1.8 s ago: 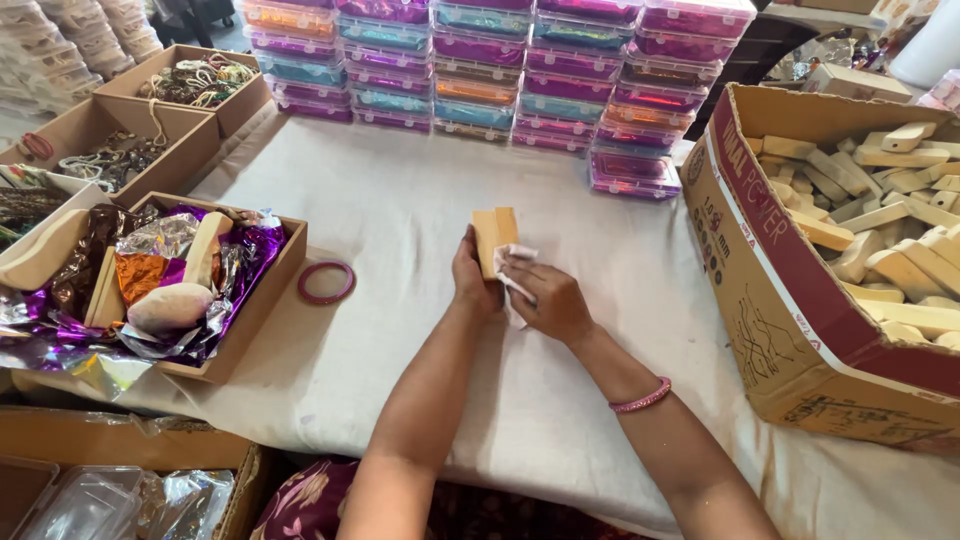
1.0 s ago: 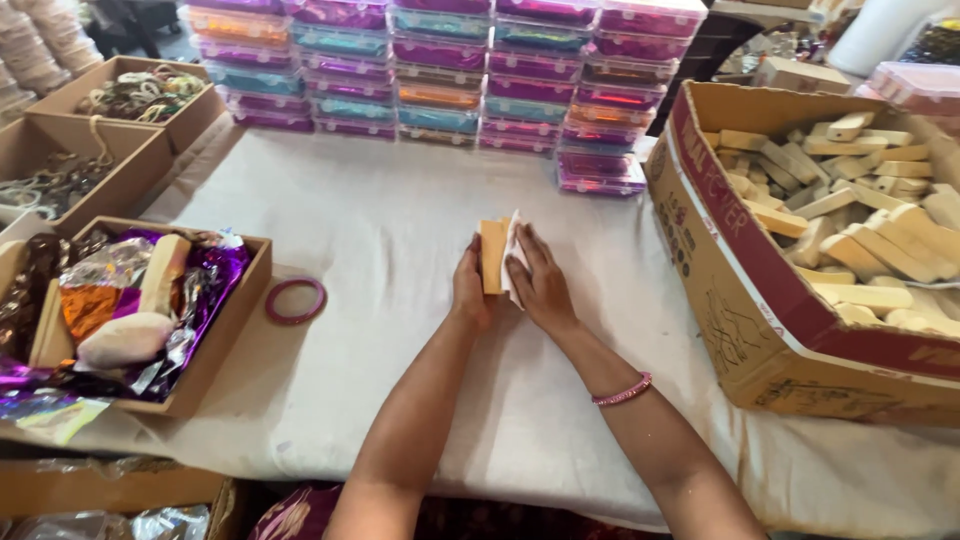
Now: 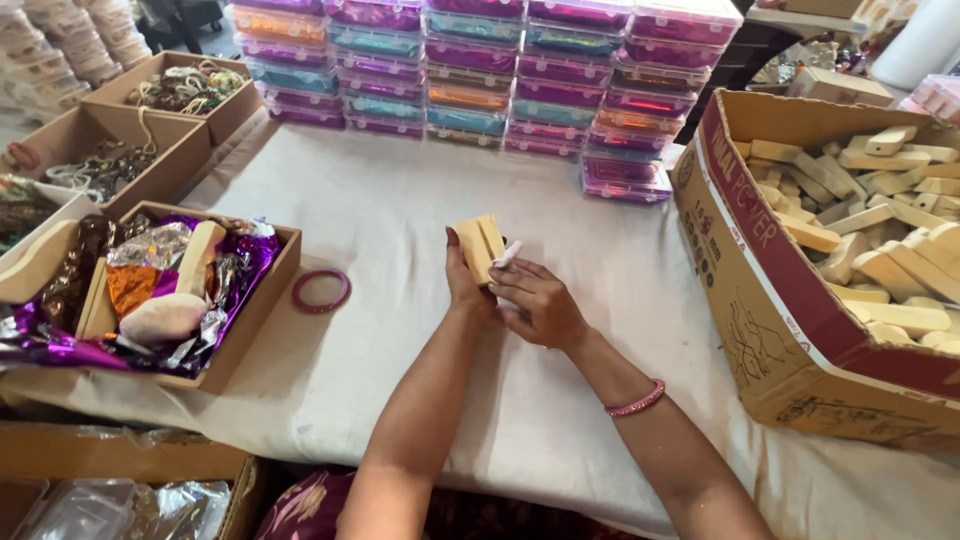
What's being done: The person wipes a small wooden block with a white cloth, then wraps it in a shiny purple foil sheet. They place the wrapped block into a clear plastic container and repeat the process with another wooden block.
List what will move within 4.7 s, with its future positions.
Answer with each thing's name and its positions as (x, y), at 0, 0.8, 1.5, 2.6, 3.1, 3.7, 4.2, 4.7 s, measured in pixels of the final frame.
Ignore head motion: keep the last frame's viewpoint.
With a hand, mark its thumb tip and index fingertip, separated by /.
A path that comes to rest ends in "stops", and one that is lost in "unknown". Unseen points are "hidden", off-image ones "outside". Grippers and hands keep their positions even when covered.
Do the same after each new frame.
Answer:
small pale wooden block: (473, 251) (470, 253) (484, 252) (491, 236) hidden hidden (510, 235) (531, 279)
small pale wooden block: (492, 240) (488, 248) (503, 247) (503, 228) hidden hidden (519, 231) (532, 267)
white cloth: (507, 262) (513, 311) (498, 285) (507, 258) (533, 236) (547, 235) (524, 312) (553, 268)
left hand: (444, 230)/(489, 229) (446, 233)/(481, 228) (473, 232)/(507, 245) (485, 237)/(492, 220) (521, 257)/(535, 226) (546, 268)/(543, 243) (507, 234)/(493, 206) (529, 285)/(523, 261)
right hand: (505, 308)/(492, 285) (508, 300)/(501, 290) (511, 281)/(497, 267) (509, 281)/(510, 239) (520, 258)/(543, 217) (553, 247)/(551, 225) (523, 257)/(516, 243) (547, 288)/(544, 246)

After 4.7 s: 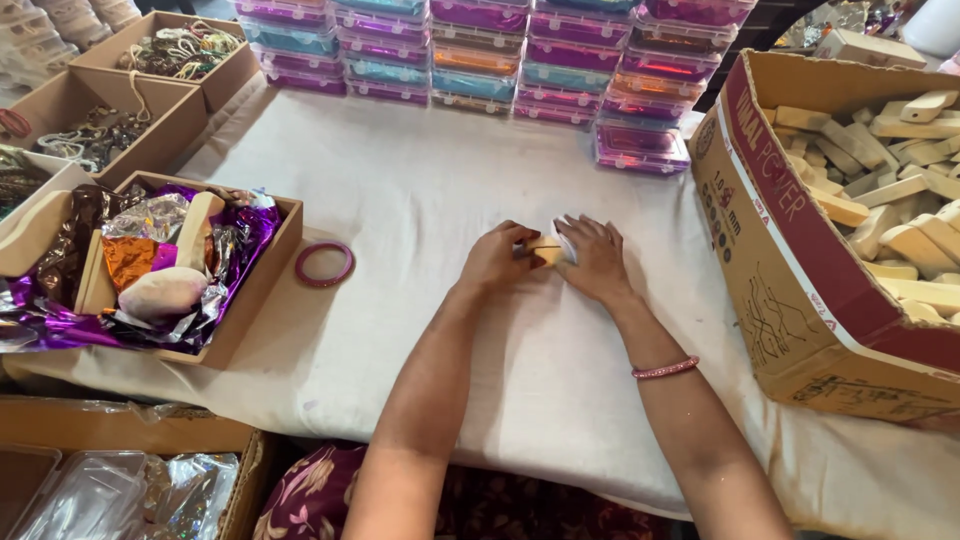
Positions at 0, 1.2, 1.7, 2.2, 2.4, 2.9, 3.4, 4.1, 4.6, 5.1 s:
small pale wooden block: (543, 255) (537, 252) (547, 252) (557, 252) (562, 252) (547, 235) (531, 216) (492, 226) (476, 241) (476, 241)
small pale wooden block: (546, 243) hidden hidden hidden hidden hidden (528, 268) (528, 268) (529, 238) (530, 211)
white cloth: (566, 245) (553, 228) (550, 217) (545, 202) (576, 243) (550, 205) (551, 221) (534, 253) (531, 211) (512, 219)
left hand: (541, 262)/(535, 236) (542, 268)/(536, 239) (545, 259)/(542, 237) (521, 217)/(543, 213) (555, 238)/(558, 224) (531, 214)/(552, 210) (515, 205)/(534, 192) (491, 231)/(483, 225) (516, 211)/(539, 214) (499, 213)/(527, 213)
right hand: (559, 265)/(558, 221) (540, 245)/(559, 212) (555, 233)/(560, 230) (517, 258)/(521, 210) (580, 213)/(579, 206) (520, 258)/(525, 214) (542, 239)/(546, 208) (514, 279)/(524, 239) (491, 298)/(498, 225) (497, 266)/(514, 211)

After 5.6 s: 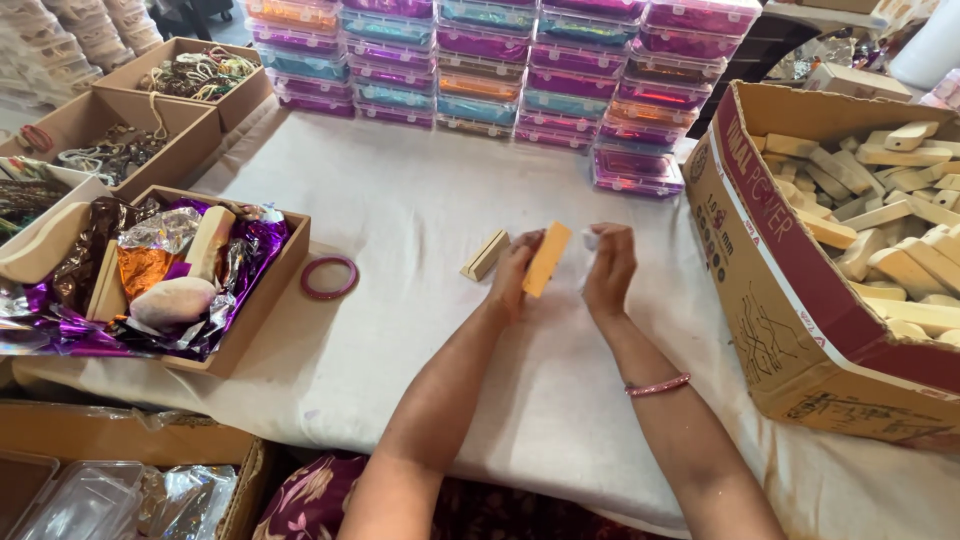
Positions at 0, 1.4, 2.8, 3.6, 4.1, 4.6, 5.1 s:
small pale wooden block: (485, 255) hidden (547, 266) (539, 278) (523, 286) (530, 300) (530, 300)
small pale wooden block: (546, 258) (538, 288) hidden hidden hidden (515, 278) (515, 278)
white cloth: (591, 240) (554, 294) (567, 262) (564, 268) (565, 292) stops
left hand: (533, 240)/(546, 234) (523, 255)/(521, 233) (542, 280)/(544, 248) (545, 294)/(532, 226) (526, 309)/(511, 262) (170, 301)/(132, 270) (180, 301)/(101, 271)
right hand: (606, 234)/(595, 234) (555, 241)/(551, 241) (586, 230)/(576, 229) (578, 241)/(574, 230) (558, 250)/(567, 240) (416, 323)/(410, 313) (242, 303)/(198, 297)

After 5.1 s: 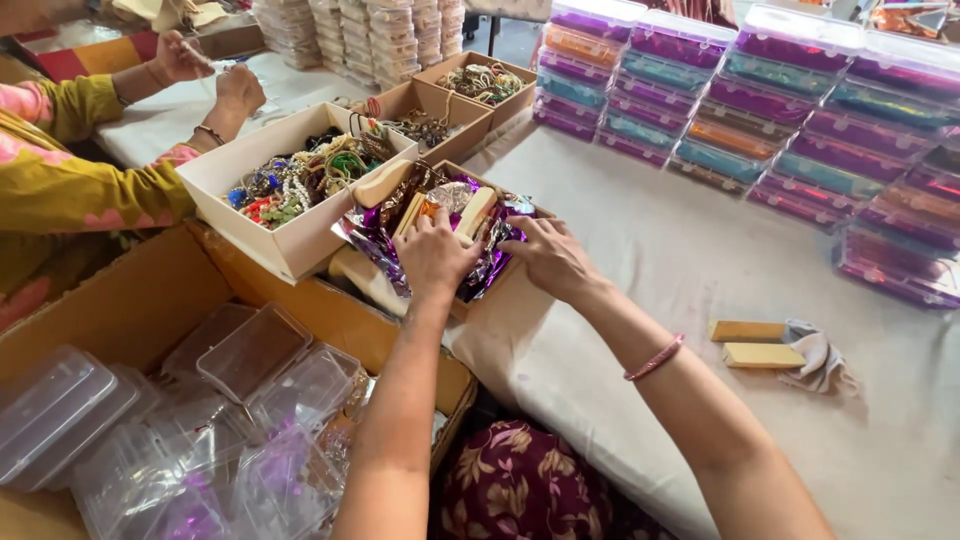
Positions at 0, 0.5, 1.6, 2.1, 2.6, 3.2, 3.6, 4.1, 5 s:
small pale wooden block: (747, 332) (747, 332) (747, 332) (747, 332) (747, 332) (747, 332) (759, 327) (783, 301) (783, 292)
white cloth: (816, 359) (816, 359) (816, 359) (788, 324) (760, 290) (856, 296) (778, 318) (815, 305) (774, 283)
purple and silver foil sheet: (483, 261) (490, 262) (725, 311) (709, 275) (725, 252) (755, 272) (768, 271) (837, 302) (924, 273)
left hand: (481, 245)/(442, 206) (480, 246)/(445, 227) (685, 295)/(652, 280) (657, 290)/(662, 253) (701, 299)/(694, 268) (719, 331)/(712, 308) (722, 330)/(714, 293) (735, 362)/(752, 352) (751, 275)/(752, 258)
right hand: (528, 262)/(502, 246) (526, 254)/(516, 257) (728, 347)/(736, 338) (791, 301)/(825, 289) (759, 320)/(782, 278) (837, 302)/(890, 288) (765, 337)/(782, 299) (804, 310)/(845, 291) (760, 322)/(780, 278)

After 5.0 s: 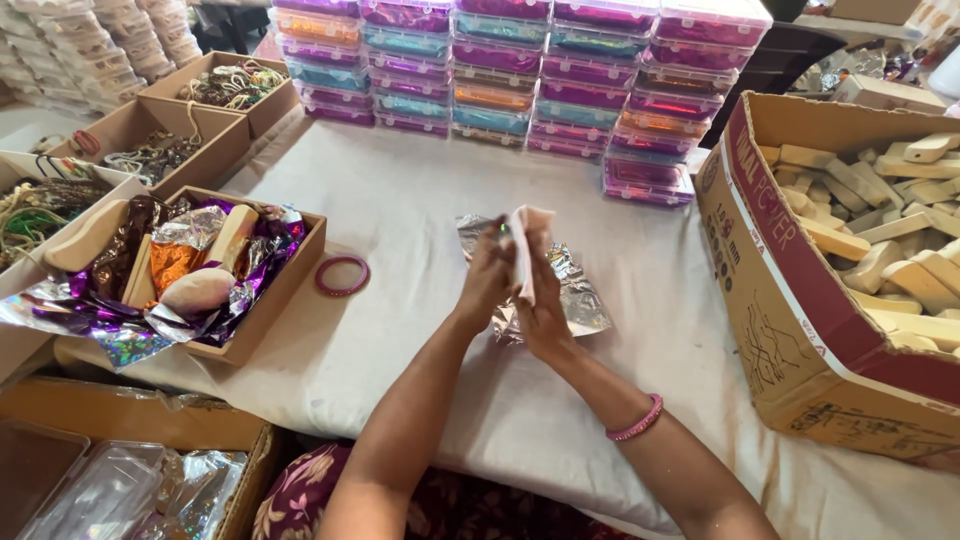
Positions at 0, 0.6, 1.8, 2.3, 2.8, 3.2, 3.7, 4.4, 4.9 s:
small pale wooden block: hidden hidden (577, 238) (550, 243) (545, 236) (542, 231) (537, 239) (503, 234) (538, 254)
small pale wooden block: (548, 247) (548, 241) (543, 248) hidden hidden hidden (530, 297) (540, 270) (552, 251)
white cloth: (526, 247) (512, 259) (610, 253) (563, 247) (542, 253) (512, 265) (578, 238) (633, 263) (633, 263)
left hand: (515, 242)/(516, 223) (514, 237)/(533, 231) (536, 243)/(531, 242) (535, 239)/(553, 232) (533, 243)/(550, 236) (526, 233)/(542, 221) (526, 232)/(541, 230) (495, 233)/(506, 228) (552, 263)/(537, 251)
right hand: (523, 291)/(531, 240) (501, 319)/(513, 251) (593, 257)/(589, 244) (530, 290)/(549, 234) (532, 290)/(527, 246) (504, 315)/(507, 254) (579, 252)/(595, 218) (545, 282)/(546, 266) (547, 279)/(561, 244)

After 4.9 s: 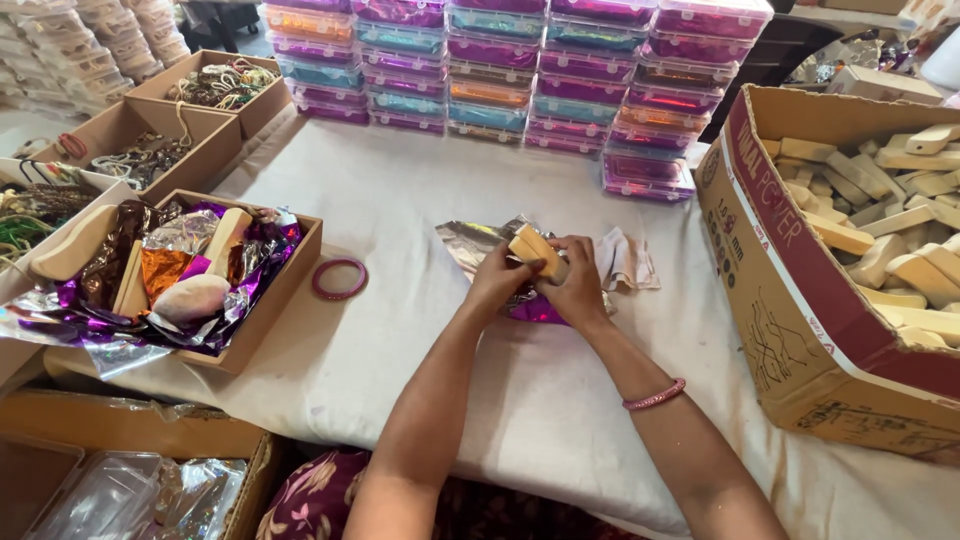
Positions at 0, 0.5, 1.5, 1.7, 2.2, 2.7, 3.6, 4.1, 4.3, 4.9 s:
small pale wooden block: (526, 253) (528, 274) (529, 291) (532, 288) (529, 285) (533, 288) (522, 283) (522, 285) hidden hidden
small pale wooden block: (542, 249) (534, 265) (532, 279) (534, 277) (531, 275) (535, 278) hidden hidden hidden hidden
left hand: (542, 261)/(527, 249) (484, 321)/(480, 256) (507, 298)/(513, 268) (508, 297)/(514, 268) (513, 289)/(510, 270) (512, 291)/(516, 272) (502, 292)/(510, 274) (495, 301)/(510, 279) (511, 284)/(509, 282) (513, 279)/(506, 275)
right hand: (537, 278)/(550, 242) (541, 287)/(540, 242) (556, 244)/(551, 227) (556, 259)/(568, 248) (536, 230)/(541, 212) (538, 307)/(541, 258) (545, 299)/(543, 289) (546, 300)/(543, 292) (544, 295)/(545, 283) (550, 279)/(557, 273)

